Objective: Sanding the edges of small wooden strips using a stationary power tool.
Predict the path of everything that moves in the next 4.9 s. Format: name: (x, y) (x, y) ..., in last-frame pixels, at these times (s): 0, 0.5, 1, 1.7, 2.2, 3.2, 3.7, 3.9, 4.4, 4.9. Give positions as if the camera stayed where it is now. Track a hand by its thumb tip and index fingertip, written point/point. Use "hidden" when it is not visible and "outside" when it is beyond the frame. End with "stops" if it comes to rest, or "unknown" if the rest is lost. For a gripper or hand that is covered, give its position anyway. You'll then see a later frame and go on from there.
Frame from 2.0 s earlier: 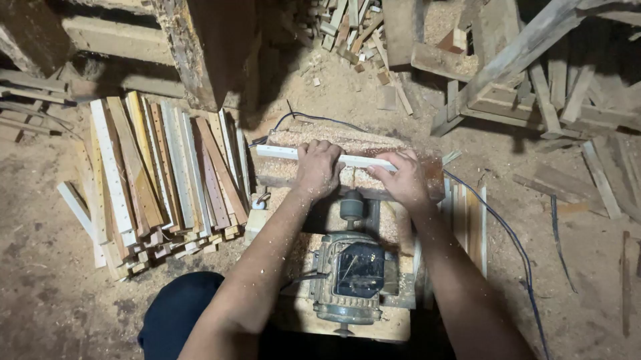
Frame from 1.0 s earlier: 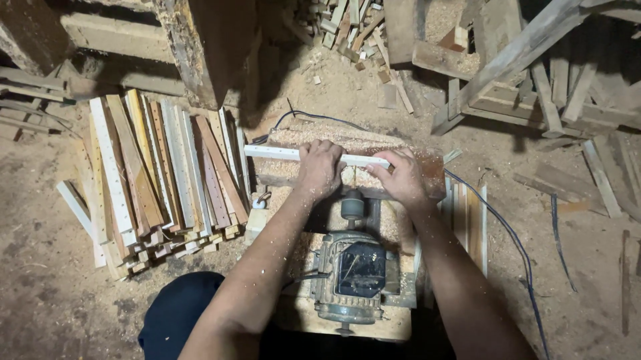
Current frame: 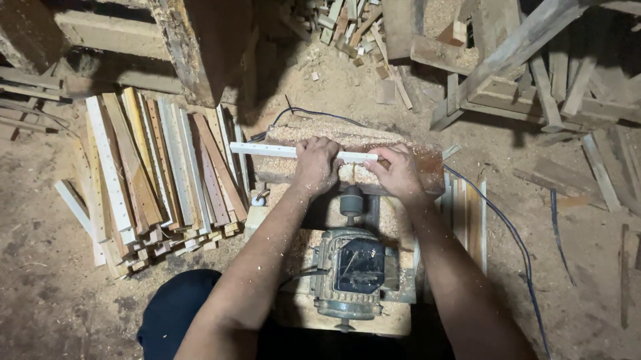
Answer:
white wooden strip: (303, 153) (295, 151) (292, 154) (311, 143) (329, 88) (214, 158) stops
left hand: (341, 163)/(339, 155) (342, 163)/(341, 153) (341, 164)/(339, 156) (297, 157)/(290, 140) (270, 143)/(262, 132) (230, 142)/(226, 145) (425, 166)/(415, 153) (474, 199)/(466, 189) (469, 251)/(456, 230) (480, 255)/(473, 242)
right hand: (366, 164)/(369, 157) (364, 162)/(366, 154) (365, 166)/(366, 157) (379, 140)/(381, 135) (325, 89)/(330, 85) (237, 170)/(230, 168) (451, 186)/(454, 174) (476, 218)/(482, 210) (461, 245)/(467, 243) (474, 253)/(469, 252)

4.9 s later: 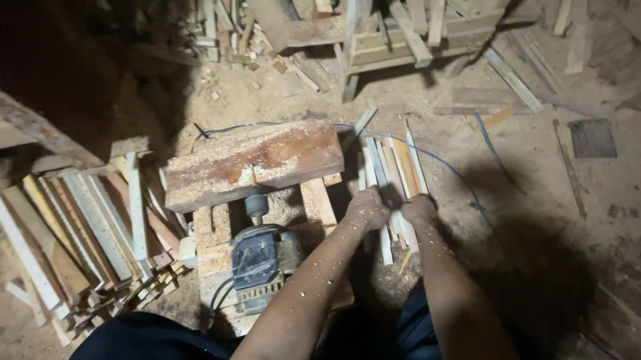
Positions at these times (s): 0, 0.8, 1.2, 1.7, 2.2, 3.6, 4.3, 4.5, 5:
pinkish wooden strip: (399, 196) (284, 138) (280, 137) (296, 146) (302, 147) (295, 149) stops
left hand: (382, 206)/(379, 196) (207, 168)/(206, 154) (213, 167)/(214, 158) (228, 174)/(229, 162) stops
right hand: (406, 203)/(404, 204) (278, 133)/(286, 136) (269, 137)/(278, 137) (249, 169)/(246, 150) (250, 166)/(254, 153) (276, 160)/(279, 146) stops

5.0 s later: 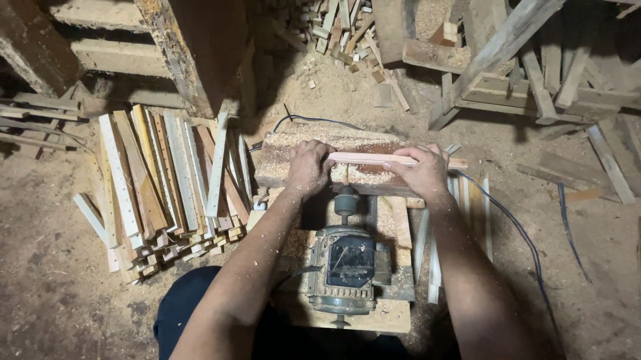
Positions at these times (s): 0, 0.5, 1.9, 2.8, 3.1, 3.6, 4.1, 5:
pinkish wooden strip: (395, 160) (394, 162) (381, 157) (375, 159) (375, 161) (366, 157) (363, 158) (350, 157)
left hand: (333, 164)/(332, 156) (333, 165)/(330, 159) (323, 165)/(318, 155) (328, 163)/(324, 155) (327, 165)/(323, 158) (334, 164)/(330, 156) stops
right hand: (386, 168)/(394, 155) (385, 169)/(394, 156) (389, 167)/(399, 153) (383, 167)/(393, 155) (383, 168)/(393, 156) (375, 169)/(384, 153) (369, 167)/(376, 154) (366, 165)/(371, 152)

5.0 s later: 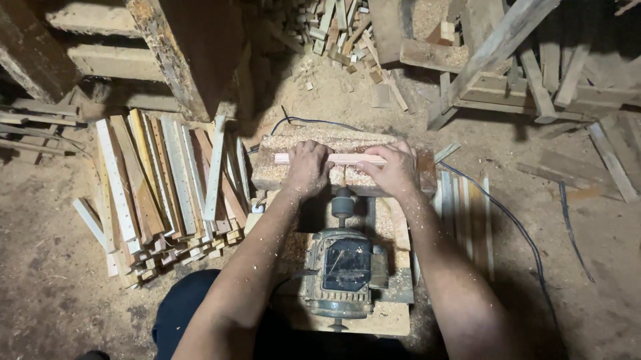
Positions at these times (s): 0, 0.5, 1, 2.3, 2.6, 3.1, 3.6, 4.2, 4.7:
pinkish wooden strip: (346, 159) (344, 160) (335, 158) (321, 158) (317, 156) (311, 156) (310, 159) (298, 156) (291, 153)

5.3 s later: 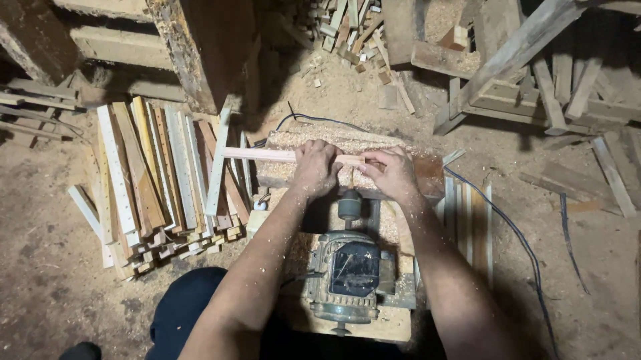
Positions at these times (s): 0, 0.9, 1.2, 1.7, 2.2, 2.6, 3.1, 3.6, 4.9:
pinkish wooden strip: (295, 156) (334, 152) (370, 161) (408, 161) (412, 163) (413, 164) (404, 164) (393, 160) (379, 164)
left hand: (341, 167)/(338, 158) (308, 160)/(305, 151) (331, 164)/(329, 155) (339, 167)/(341, 159) (344, 167)/(343, 161) (343, 166)/(344, 161) (342, 166)/(338, 162) (334, 165)/(330, 159) (343, 165)/(339, 160)
right hand: (361, 169)/(364, 157) (397, 153)/(398, 147) (375, 167)/(375, 156) (364, 168)/(375, 160) (367, 170)/(380, 162) (371, 168)/(381, 160) (360, 169)/(369, 163) (373, 167)/(381, 157) (369, 169)/(379, 162)

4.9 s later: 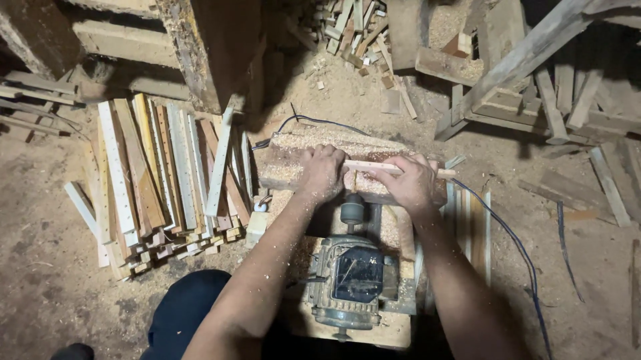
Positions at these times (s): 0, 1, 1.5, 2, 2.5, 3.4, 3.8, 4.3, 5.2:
pinkish wooden strip: (384, 168) (372, 166) (370, 168) (356, 164) (356, 166) (343, 164) (335, 161) (331, 161) (319, 160)

